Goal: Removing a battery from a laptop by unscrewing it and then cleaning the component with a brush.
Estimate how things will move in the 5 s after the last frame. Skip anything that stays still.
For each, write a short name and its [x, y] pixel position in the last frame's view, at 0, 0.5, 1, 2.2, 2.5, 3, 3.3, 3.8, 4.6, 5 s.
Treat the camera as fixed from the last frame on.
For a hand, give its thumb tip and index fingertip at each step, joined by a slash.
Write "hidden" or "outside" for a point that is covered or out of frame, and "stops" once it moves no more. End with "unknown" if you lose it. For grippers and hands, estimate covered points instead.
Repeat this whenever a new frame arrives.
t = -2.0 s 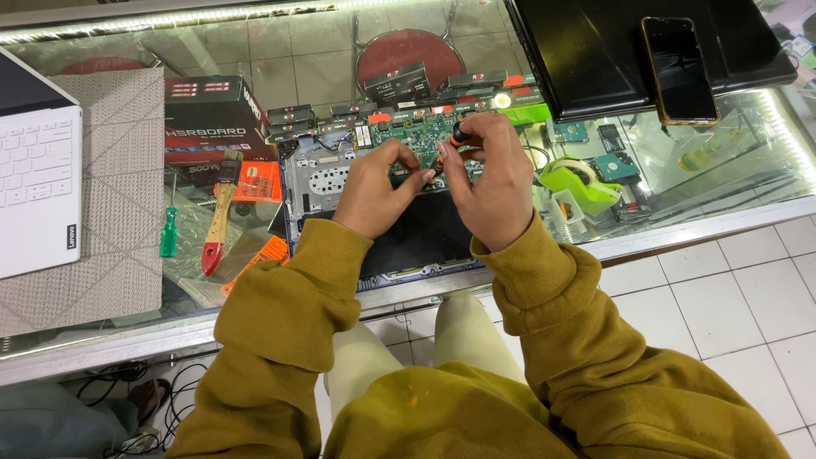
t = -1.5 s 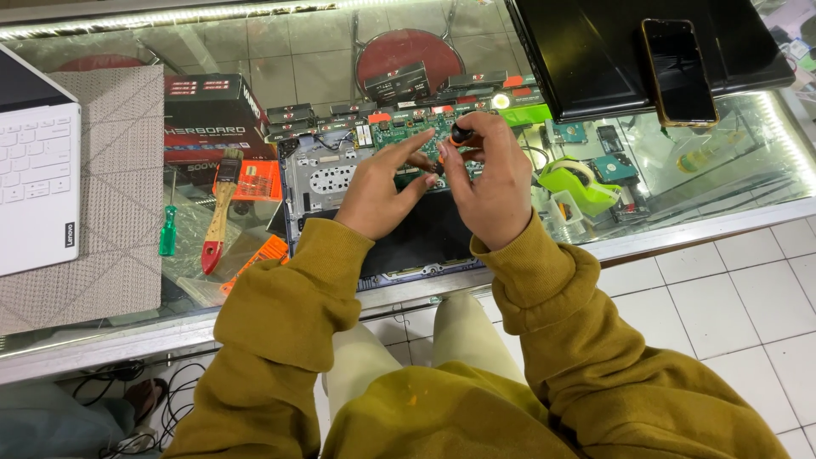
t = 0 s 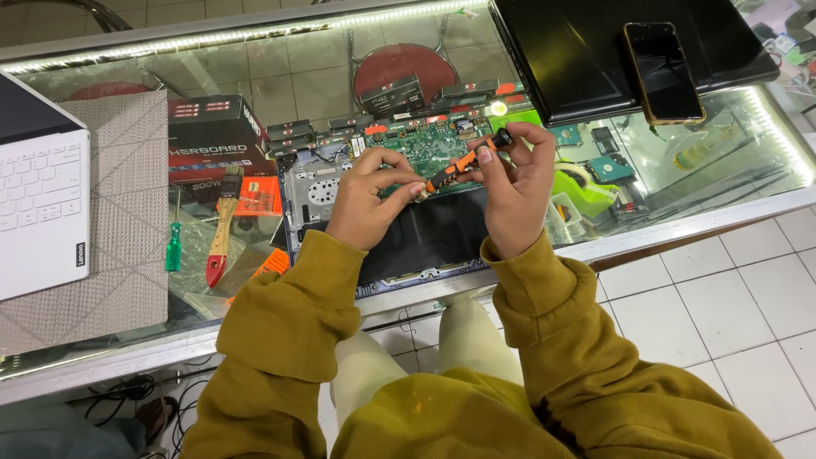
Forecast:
orange and black screwdriver: [464, 164] [473, 161] [525, 140] [529, 150] [525, 149] [516, 148] [514, 156] [517, 154] [515, 148] [514, 147]
left hand: [419, 179]/[422, 179] [423, 193]/[423, 169] [406, 183]/[413, 169] [404, 188]/[412, 183] [404, 189]/[412, 182] [402, 189]/[412, 181] [415, 187]/[422, 174] [472, 177]/[481, 145] [507, 171]/[507, 143] [504, 168]/[499, 146]
right hand: [491, 150]/[513, 128] [484, 151]/[508, 123] [533, 130]/[559, 114] [531, 138]/[554, 125] [520, 142]/[547, 130] [519, 149]/[514, 106] [507, 138]/[509, 119] [525, 131]/[521, 121] [525, 134]/[542, 130] [522, 136]/[540, 125]

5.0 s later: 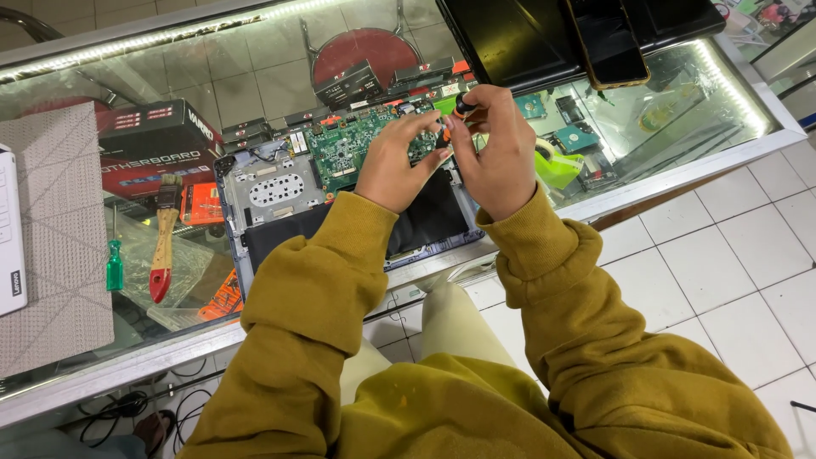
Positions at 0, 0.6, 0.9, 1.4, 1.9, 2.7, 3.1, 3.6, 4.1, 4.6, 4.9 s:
orange and black screwdriver: [450, 128] [500, 110] [492, 117] [459, 133] [402, 162] [304, 202] [253, 199] [249, 198] [242, 198] [233, 198] [228, 187]
left hand: [448, 150]/[440, 127] [424, 144]/[430, 137] [420, 147]/[421, 156] [415, 158]/[411, 138] [354, 208]/[349, 197] [272, 291]/[279, 275] [276, 291]/[280, 276] [276, 291]/[280, 275] [275, 290]/[280, 273] [229, 239]/[212, 207] [249, 218]/[235, 205]
right hand: [451, 116]/[467, 102] [540, 91]/[561, 88] [532, 95]/[553, 95] [502, 113]/[521, 106] [410, 151]/[415, 124] [285, 210]/[291, 201] [232, 209]/[238, 205] [227, 208]/[237, 204] [226, 212]/[229, 204] [226, 227]/[224, 209] [214, 219]/[202, 158]

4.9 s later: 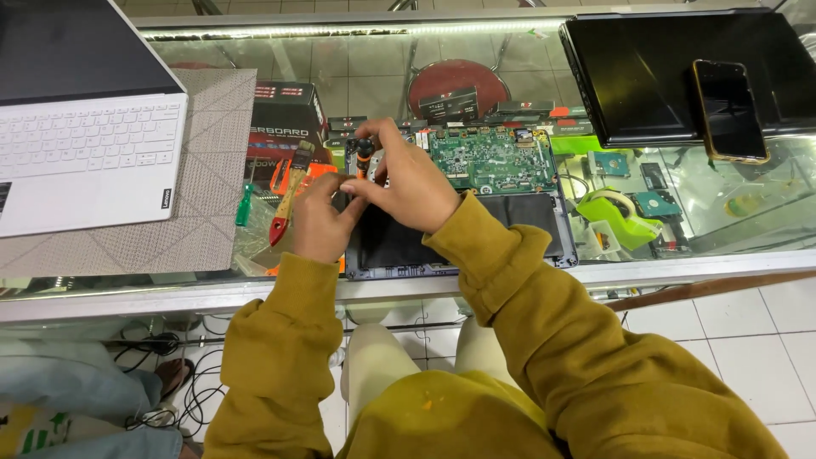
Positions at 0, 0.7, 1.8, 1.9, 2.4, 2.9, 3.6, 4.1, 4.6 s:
left hand: [365, 195]/[357, 181] [355, 197]/[356, 185] [360, 200]/[352, 188] [361, 200]/[349, 178] [355, 199]/[353, 186] [352, 200]/[354, 184] [350, 196]/[354, 180] [355, 199]/[361, 172] [336, 194]/[341, 176]
right hand: [348, 186]/[358, 133] [369, 169]/[370, 138] [360, 167]/[375, 152] [368, 167]/[374, 149] [362, 164]/[376, 147] [356, 174]/[374, 144] [363, 164]/[374, 148] [370, 168]/[374, 148] [375, 162]/[386, 142]

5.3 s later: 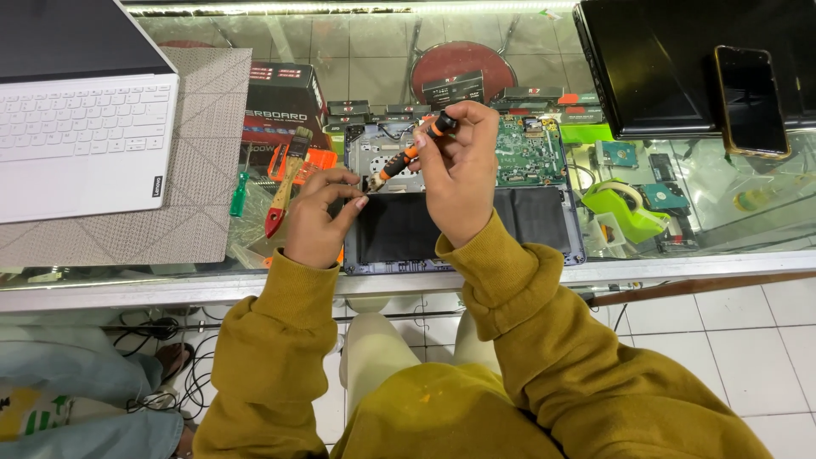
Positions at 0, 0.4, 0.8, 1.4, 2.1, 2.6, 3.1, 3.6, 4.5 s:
orange and black screwdriver: [408, 153] [418, 165] [439, 167] [622, 177] [599, 199] [622, 197] [635, 189] [611, 182] hidden
flat black laptop battery: [440, 227] [440, 227] [440, 227] [467, 224] [467, 222] [480, 211] [480, 140] [493, 163] [523, 206]
left hand: [361, 197]/[360, 194] [384, 191]/[387, 187] [390, 193]/[391, 177] [443, 265]/[423, 195] [438, 258]/[430, 195] [433, 249]/[423, 185] [411, 216]/[403, 166] [425, 232]/[415, 178] [461, 265]/[440, 210]
right hand: [426, 136]/[451, 113] [430, 147]/[458, 128] [452, 148]/[485, 130] [657, 149]/[687, 156] [627, 176]/[639, 178] [658, 179]/[660, 187] [660, 182]/[678, 183] [612, 196]/[621, 180] [664, 206]/[585, 169]

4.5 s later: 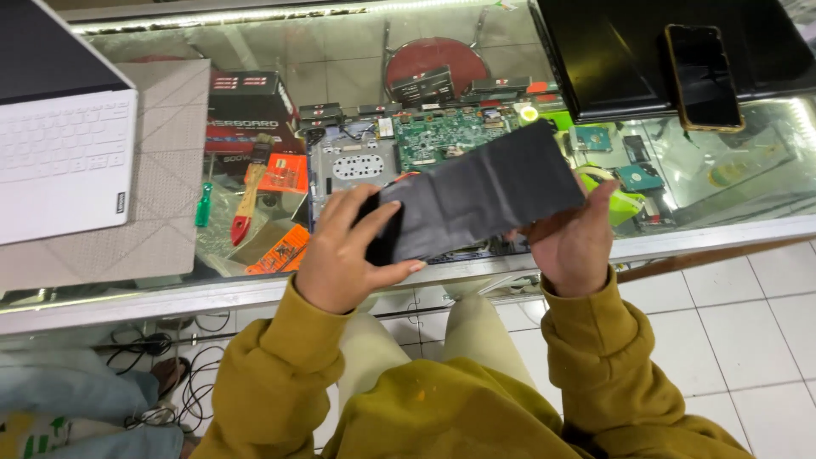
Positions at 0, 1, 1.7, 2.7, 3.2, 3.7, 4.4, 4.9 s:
flat black laptop battery: [474, 198] [342, 165] [340, 158] [372, 155] [416, 194] [424, 200] [428, 196] [439, 196]
wooden brush with red handle tip: [250, 191] hidden hidden [592, 250] [538, 243] [469, 268] [525, 237] [549, 221]
left hand: [422, 260]/[396, 208] [211, 209]/[214, 196] [191, 200]/[203, 181] [253, 212]/[276, 193] [301, 231]/[318, 219] [320, 242]/[332, 232] [328, 236]/[339, 221] [347, 244]/[354, 223]
right hand: [613, 188]/[535, 157] [400, 239]/[377, 203] [301, 247]/[292, 224] [614, 263]/[625, 257] [549, 253]/[546, 256] [482, 293]/[472, 277] [535, 251]/[530, 245] [559, 230]/[554, 223]

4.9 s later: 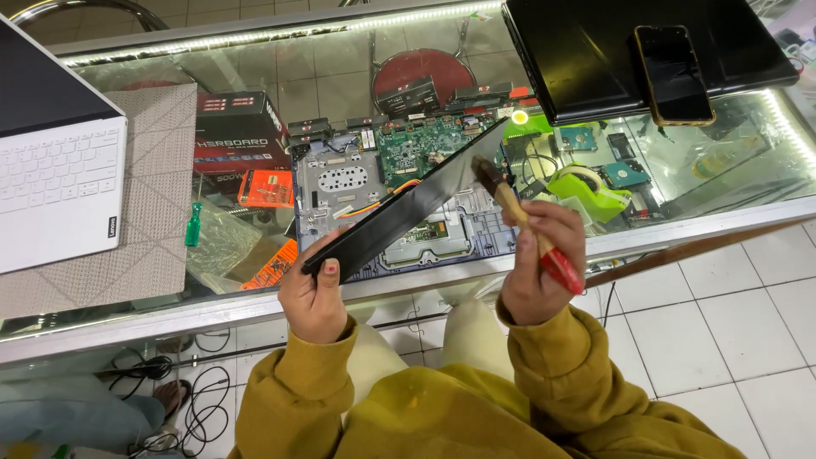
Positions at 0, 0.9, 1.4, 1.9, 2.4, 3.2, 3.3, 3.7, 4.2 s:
flat black laptop battery: [413, 203] [428, 209] [431, 208] [405, 212] [389, 184] [429, 195] [435, 201] [443, 197] [404, 164]
wooden brush with red handle tip: [524, 222] [454, 286] [413, 334] [563, 201] [526, 214] [499, 213] [498, 210] [507, 184] [589, 217]
left hand: [329, 255]/[335, 233] [354, 272]/[358, 260] [362, 271]/[368, 263] [315, 259]/[315, 243] [291, 242]/[300, 230] [320, 241]/[333, 226] [322, 247]/[336, 223] [385, 326]/[373, 237] [310, 252]/[317, 243]
right hand: [530, 230]/[525, 223] [460, 301]/[454, 291] [414, 358]/[410, 349] [564, 206]/[569, 201] [531, 225]/[527, 221] [497, 184]/[473, 172] [505, 185]/[473, 173] [486, 179]/[487, 168] [599, 229]/[623, 201]

